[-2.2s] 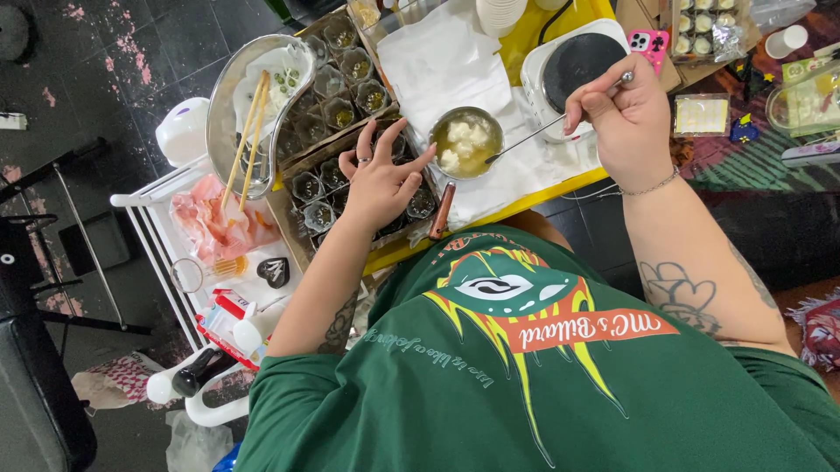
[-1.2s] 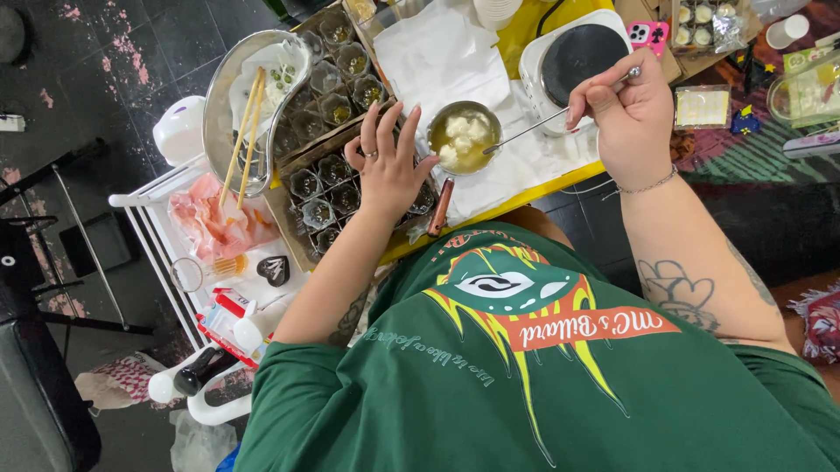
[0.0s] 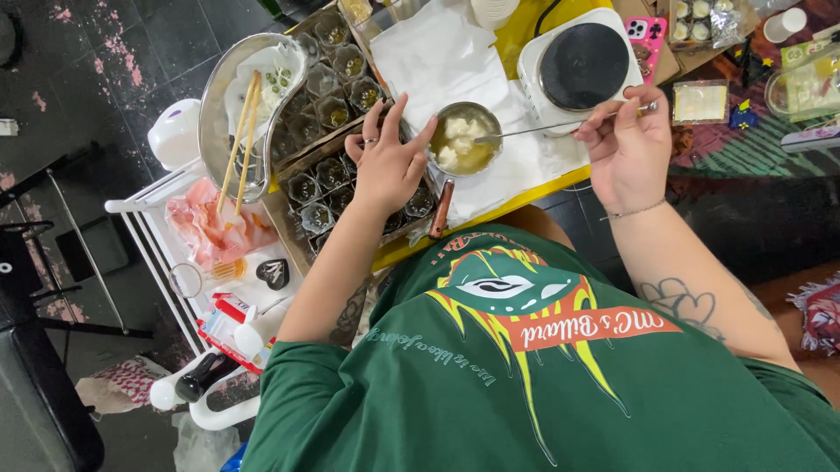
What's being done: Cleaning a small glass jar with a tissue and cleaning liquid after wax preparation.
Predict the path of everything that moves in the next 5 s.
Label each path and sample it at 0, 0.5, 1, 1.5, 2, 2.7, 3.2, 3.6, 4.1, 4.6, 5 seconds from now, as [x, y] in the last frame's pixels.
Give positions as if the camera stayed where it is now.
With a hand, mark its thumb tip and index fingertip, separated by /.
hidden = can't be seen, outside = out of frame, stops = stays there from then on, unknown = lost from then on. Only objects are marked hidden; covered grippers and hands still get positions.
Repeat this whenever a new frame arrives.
small steel saucepan with wooden handle: [465, 139] [465, 139] [465, 139] [465, 139] [452, 151] [462, 147] [531, 101] [545, 87] [557, 87] [560, 86] [568, 74]
long thin metal stirring spoon: [564, 125] [565, 142] [506, 138] [445, 133] [519, 137] [551, 137] [634, 104] [660, 111] [709, 67] [696, 69] [631, 75]
left hand: [420, 157]/[434, 126] [408, 169]/[409, 135] [354, 193]/[370, 161] [415, 218]/[408, 213] [456, 214]/[457, 222] [490, 212]/[491, 219] [537, 173]/[536, 183] [557, 151]/[557, 161] [577, 149]/[577, 150] [560, 147]/[575, 155] [504, 160]/[508, 147]
right hand: [634, 99]/[627, 98] [667, 137]/[637, 128] [522, 221]/[524, 207] [474, 205]/[460, 206] [538, 195]/[534, 195] [572, 200]/[571, 198] [647, 175]/[638, 167] [672, 174]/[662, 165] [731, 62]/[714, 67] [705, 60]/[696, 65] [643, 68]/[644, 65]

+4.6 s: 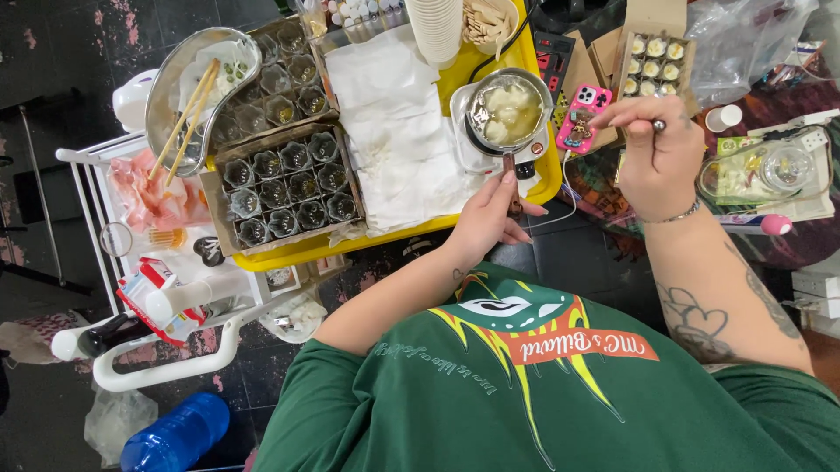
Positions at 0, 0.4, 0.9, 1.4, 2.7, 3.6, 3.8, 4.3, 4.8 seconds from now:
small steel saucepan with wooden handle: [508, 111] [523, 102] stops
long thin metal stirring spoon: [623, 125] [570, 117] hidden hidden [575, 190] [641, 127] [663, 121] [633, 123] [626, 109]
left hand: [508, 174]/[521, 185] [455, 175]/[464, 166] [417, 184]/[433, 177] stops
right hand: [630, 117]/[625, 122] [580, 112]/[582, 110] [486, 178]/[486, 180] [557, 180]/[547, 176] [565, 188]/[560, 179] [726, 122]/[710, 124] [754, 118]/[736, 117] [714, 110]/[699, 114] [710, 101]/[694, 100]

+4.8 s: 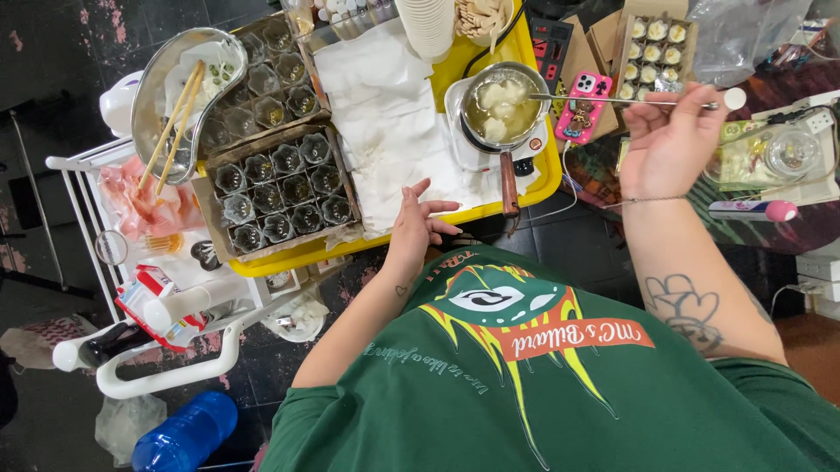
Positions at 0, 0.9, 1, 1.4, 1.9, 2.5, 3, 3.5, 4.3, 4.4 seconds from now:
long thin metal stirring spoon: [622, 101] [654, 142] [627, 153] [610, 136] [640, 143] [624, 130] [553, 154] [594, 139] [643, 120] [644, 124]
left hand: [406, 189]/[426, 180] [404, 179]/[427, 172] [405, 177]/[426, 172] [401, 177]/[422, 172] [397, 171]/[420, 167] [401, 168]/[423, 164] [395, 168]/[420, 163] stops
right hand: [709, 90]/[693, 89] [730, 132]/[726, 128] [704, 133]/[699, 139] [638, 122]/[647, 130] [685, 133]/[689, 138] [678, 127]/[680, 132] [570, 177]/[560, 178] [633, 152]/[633, 152] [728, 112]/[716, 112] [727, 114]/[719, 114]

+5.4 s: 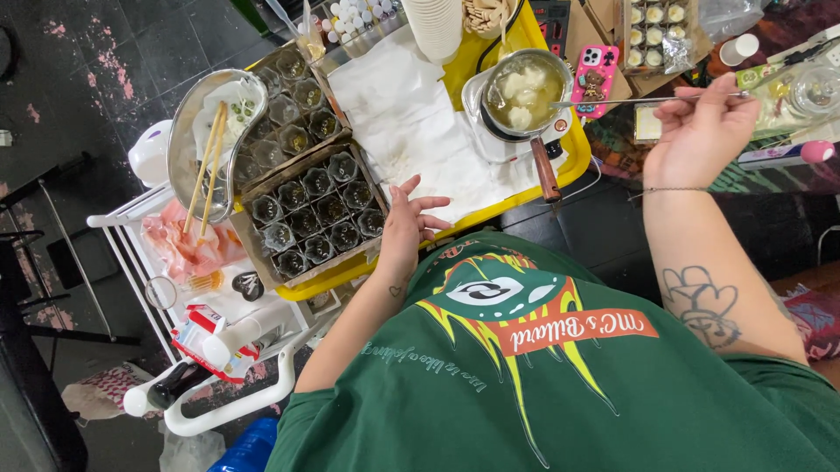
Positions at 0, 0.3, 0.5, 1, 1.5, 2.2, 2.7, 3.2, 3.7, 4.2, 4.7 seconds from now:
long thin metal stirring spoon: [646, 100] [673, 93] [656, 89] [647, 83] [680, 69] [373, 203] [349, 196] [324, 218] stops
left hand: [394, 188]/[417, 177] [392, 188]/[417, 177] [392, 188]/[418, 178] [391, 192]/[416, 182] [382, 196]/[407, 184] [297, 241]/[337, 214] [282, 245]/[322, 222] [314, 236]/[325, 219] [214, 281]/[189, 277] [199, 245]/[197, 248] [111, 272]/[112, 275]
right hand: [734, 77]/[721, 90] [759, 77]/[747, 89] [740, 69]/[737, 74] [731, 71]/[720, 75] [800, 78]/[772, 72] [442, 239]/[406, 238] [433, 234]/[401, 232] [467, 208]/[462, 194] [489, 191]/[486, 186] [437, 223]/[432, 216] [448, 195]/[444, 191]

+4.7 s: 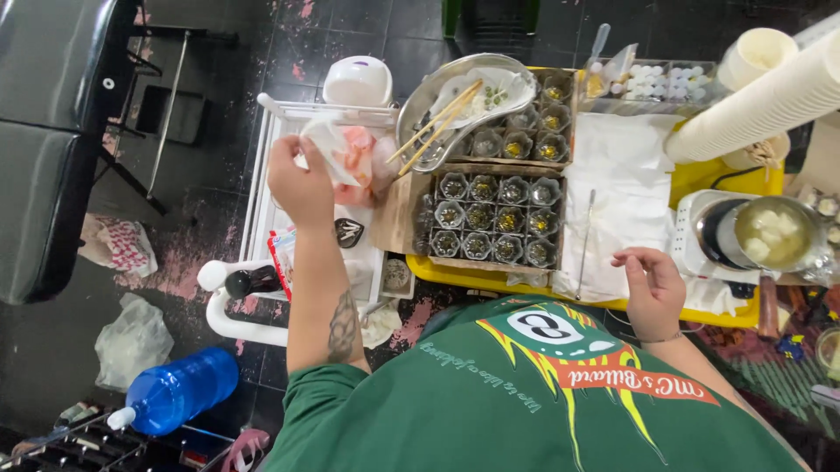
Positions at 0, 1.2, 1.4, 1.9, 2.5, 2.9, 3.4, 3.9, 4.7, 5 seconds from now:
white tissue sheet: [329, 148] [646, 253] [644, 241] [634, 249] [624, 251] [629, 249] [609, 225] [581, 241] [568, 240] [567, 241]
white pump bottle of cleaning liquid: hidden hidden [319, 258] [327, 262] [330, 253] [313, 261] [502, 261] [543, 252] [533, 253] [525, 244]
left hand: [307, 139]/[302, 142] [388, 243]/[364, 219] [356, 244]/[306, 231] [355, 260]/[298, 243] [355, 262]/[304, 230] [321, 259]/[278, 227] [531, 292]/[544, 241] [563, 285]/[572, 243] [548, 279]/[562, 228] [545, 274]/[547, 230]
right hand: [628, 264]/[628, 258] [654, 255]/[656, 228] [648, 245]/[653, 216] [646, 253]/[648, 225] [643, 252]/[641, 226] [649, 252]/[644, 224] [617, 240]/[604, 209] [600, 241]/[571, 226] [604, 228]/[561, 217] [602, 230]/[557, 218]

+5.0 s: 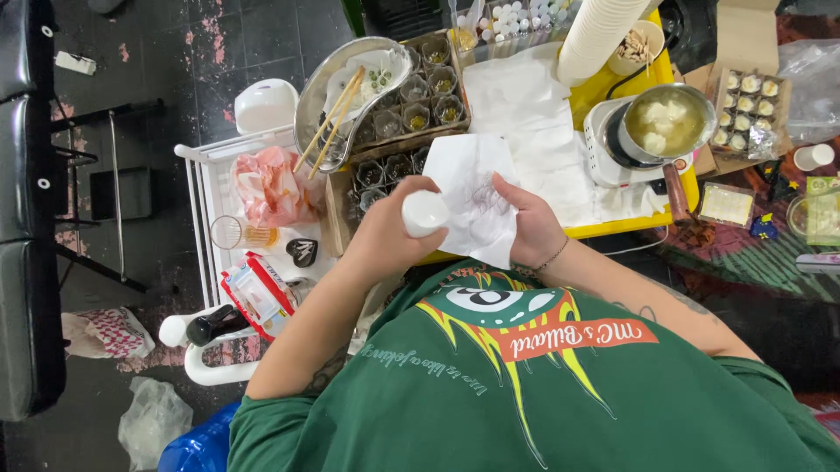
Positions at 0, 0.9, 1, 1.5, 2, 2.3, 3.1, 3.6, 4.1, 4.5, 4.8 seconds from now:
white tissue sheet: [471, 197] [469, 199] [469, 201] [458, 205] [479, 191] [497, 184] [504, 193] [534, 170] [547, 192] [553, 199] [552, 198]
white pump bottle of cleaning liquid: [424, 212] [416, 211] [421, 217] [411, 230] [286, 284] [261, 282] [280, 285] [269, 287] [269, 284] hidden hidden
left hand: [445, 234]/[436, 192] [430, 232]/[420, 185] [429, 235]/[422, 188] [422, 246]/[414, 196] [318, 282]/[272, 238] [298, 278]/[254, 255] [307, 276]/[274, 277] [294, 273]/[231, 278] [453, 90]/[449, 74] [438, 54]/[428, 48] [433, 64]/[427, 54]
right hand: [498, 175]/[457, 178] [498, 174]/[452, 178] [497, 176]/[451, 177] [484, 178]/[440, 183] [516, 164]/[475, 167] [539, 164]/[500, 154] [539, 172]/[503, 162] [573, 157]/[541, 141] [590, 179]/[555, 165] [591, 190]/[552, 180] [592, 191]/[553, 180]

